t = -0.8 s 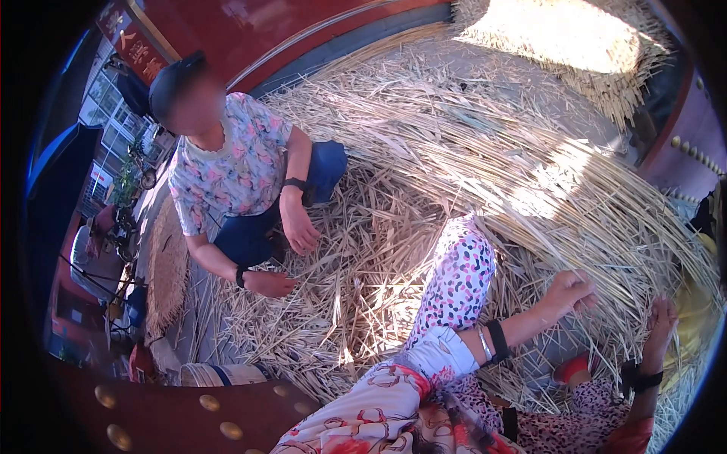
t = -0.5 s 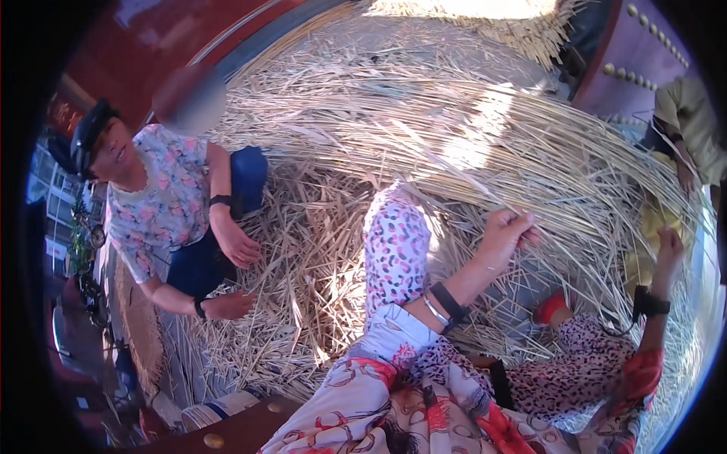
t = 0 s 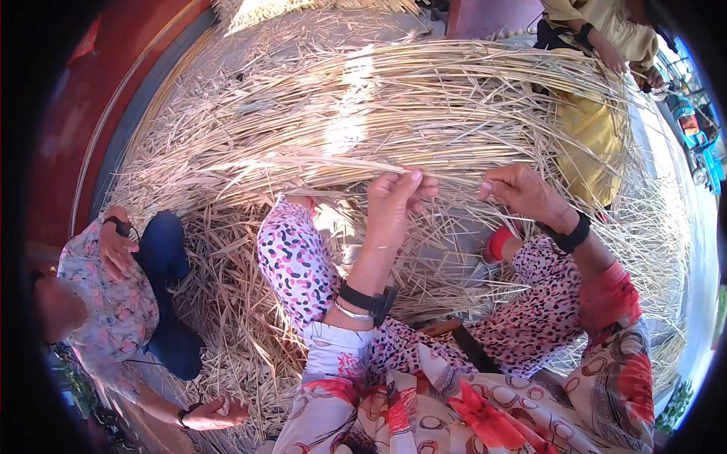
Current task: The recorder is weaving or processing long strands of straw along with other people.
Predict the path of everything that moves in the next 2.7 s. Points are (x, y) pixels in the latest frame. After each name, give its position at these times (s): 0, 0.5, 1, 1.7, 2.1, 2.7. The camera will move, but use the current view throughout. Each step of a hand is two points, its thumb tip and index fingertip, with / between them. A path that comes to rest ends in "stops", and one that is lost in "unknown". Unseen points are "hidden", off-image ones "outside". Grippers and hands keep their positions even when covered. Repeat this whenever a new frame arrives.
long pale flat straw strip: (346, 162) (376, 167) (388, 157) (384, 184) (388, 172) (374, 180)
left hand: (409, 173)/(412, 177) (424, 181)/(433, 183) (440, 179)/(447, 181) (439, 189)/(441, 195) (436, 186)/(438, 193) (440, 192)/(445, 200)
right hand: (483, 186)/(484, 195) (483, 197)/(485, 201) (488, 191)/(490, 194) (467, 209)/(475, 204) (510, 178)/(517, 173) (590, 132)/(592, 140)

